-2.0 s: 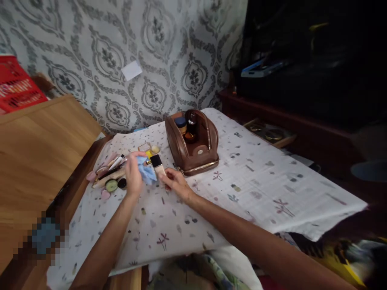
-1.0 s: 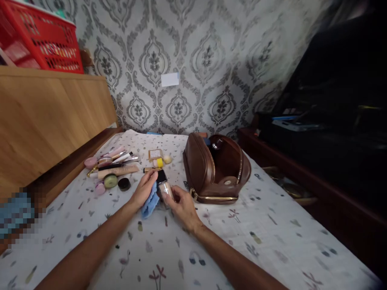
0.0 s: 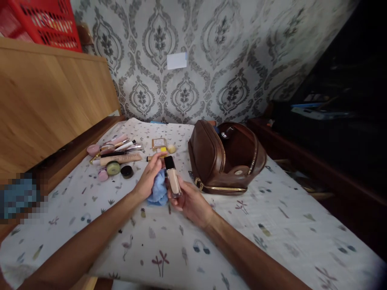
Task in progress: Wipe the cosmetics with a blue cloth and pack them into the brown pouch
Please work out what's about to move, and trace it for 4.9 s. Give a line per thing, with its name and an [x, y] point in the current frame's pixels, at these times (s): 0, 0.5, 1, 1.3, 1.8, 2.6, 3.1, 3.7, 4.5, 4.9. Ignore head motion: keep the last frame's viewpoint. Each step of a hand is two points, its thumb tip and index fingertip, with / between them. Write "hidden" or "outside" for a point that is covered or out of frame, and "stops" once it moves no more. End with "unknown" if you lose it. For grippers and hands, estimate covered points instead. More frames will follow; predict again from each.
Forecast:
blue cloth: [158, 189] [157, 186] [168, 174] [159, 165] [170, 175] [160, 165] [188, 198] [165, 171] [186, 200] [166, 173]
foundation bottle with black cap: [172, 176] [167, 186] [182, 174] [178, 177] [178, 177] [177, 181] [178, 182] [180, 183] [189, 177] [180, 187]
left hand: [164, 160]/[169, 155] [156, 155]/[161, 157] [173, 170]/[169, 158] [164, 161]/[159, 157] [175, 173]/[176, 170] [165, 163]/[159, 161] [190, 199]/[189, 197] [172, 171]/[167, 167] [184, 200]/[188, 207] [172, 173]/[169, 169]
right hand: [176, 176]/[170, 187] [166, 190]/[163, 188] [181, 174]/[180, 176] [179, 175]/[174, 177] stops

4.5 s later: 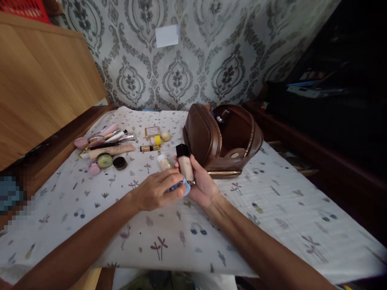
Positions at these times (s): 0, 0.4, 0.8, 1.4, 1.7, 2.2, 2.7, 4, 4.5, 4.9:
blue cloth: [182, 187] [160, 161] [170, 181] [218, 199] [228, 171] [204, 129] [201, 134] [201, 139] stops
foundation bottle with black cap: [185, 164] [177, 174] [218, 153] [341, 143] outside [258, 98] [215, 107] hidden hidden hidden
left hand: [180, 187]/[185, 193] [166, 161]/[163, 156] [177, 162]/[175, 165] [252, 182]/[227, 172] [253, 163]/[239, 154] [204, 131]/[217, 129] [203, 134]/[219, 128] [202, 138]/[219, 128] [202, 140]/[222, 126] [203, 140]/[223, 126]
right hand: [187, 150]/[178, 157] [177, 157]/[171, 171] [218, 145]/[202, 152] [293, 149]/[258, 140] [334, 132]/[314, 111] [235, 106]/[239, 91] [209, 116]/[203, 104] [201, 116]/[199, 111] [203, 114]/[199, 115] [200, 116]/[197, 114]

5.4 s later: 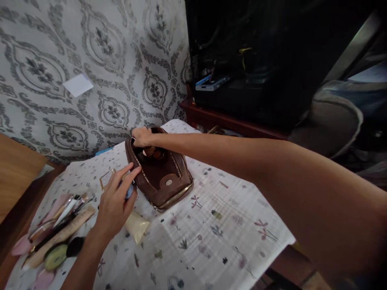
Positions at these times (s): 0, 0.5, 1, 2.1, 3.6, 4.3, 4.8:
blue cloth: [129, 190] [130, 190] [125, 203] [107, 218] [112, 192] stops
pale yellow tube with white cap: [137, 226] [137, 226] [137, 226] [128, 223] stops
left hand: [132, 186]/[141, 167] [134, 187]/[141, 166] [129, 200]/[130, 181] [112, 214]/[113, 206] [114, 189]/[114, 181] [116, 194]/[113, 186] [117, 196]/[117, 184]
right hand: [137, 144]/[134, 141] [164, 133]/[159, 132] [184, 154]/[179, 152] [131, 249]/[125, 226] [135, 248]/[125, 227] [137, 244]/[124, 228] [138, 242]/[125, 226]

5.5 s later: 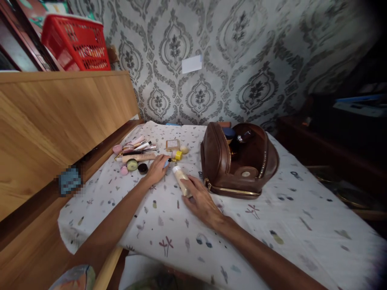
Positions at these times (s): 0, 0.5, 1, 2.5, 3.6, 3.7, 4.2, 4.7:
blue cloth: [166, 164] [156, 147] hidden [145, 158] [156, 185] [155, 185] [155, 182] [151, 177]
shiny rose-gold tube: [141, 147] hidden hidden [162, 157] [182, 184] [179, 185] [175, 178] [167, 175]
left hand: [168, 163]/[172, 158] [156, 149]/[160, 143] [155, 153]/[158, 146] [149, 148]/[147, 146] [160, 166]/[163, 173] [162, 166]/[162, 174] [163, 161]/[163, 169] [154, 159]/[158, 168]
right hand: [185, 195]/[179, 180] [184, 198]/[180, 180] [182, 196]/[185, 173] [182, 191]/[186, 171] [184, 190]/[187, 183] [184, 191]/[185, 182] [181, 182]/[184, 180] [176, 173]/[181, 185]

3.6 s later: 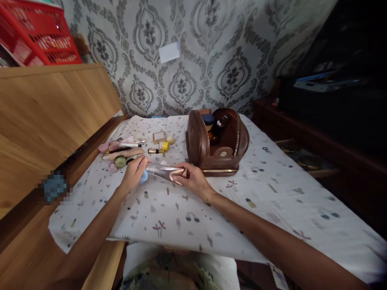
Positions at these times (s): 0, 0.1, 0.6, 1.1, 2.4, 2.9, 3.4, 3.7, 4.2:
blue cloth: [144, 176] [143, 177] [143, 174] [139, 170] hidden hidden hidden hidden hidden
shiny rose-gold tube: [167, 172] [165, 172] [163, 167] [157, 166] [154, 176] stops
light pink tube: [122, 140] [122, 140] [122, 140] [122, 140] [122, 140] [127, 140] [129, 141] [127, 142] [133, 141]
left hand: [146, 158]/[150, 165] [148, 158]/[149, 166] [149, 153]/[151, 161] [140, 153]/[145, 161] [145, 156]/[146, 159] [146, 157]/[148, 158] [145, 157]/[148, 157] [149, 160]/[152, 161] [151, 162]/[150, 161]
right hand: [171, 177]/[173, 171] [172, 178]/[172, 170] [166, 170]/[171, 168] [162, 163]/[169, 173] [151, 154]/[155, 152] [131, 140]/[130, 137] [130, 144]/[133, 138] [129, 143]/[132, 142] [138, 135]/[141, 138]

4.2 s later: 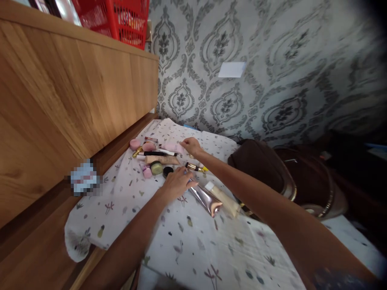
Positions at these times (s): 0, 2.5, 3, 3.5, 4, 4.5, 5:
blue cloth: hidden hidden [198, 194] [200, 196] [199, 195] [201, 184] [206, 189]
light pink tube: [173, 147] [222, 190] [220, 190] [228, 193] [228, 193] [226, 195] [224, 194]
right hand: [180, 142]/[182, 147] [221, 198]/[225, 184] [226, 189]/[226, 193] unknown

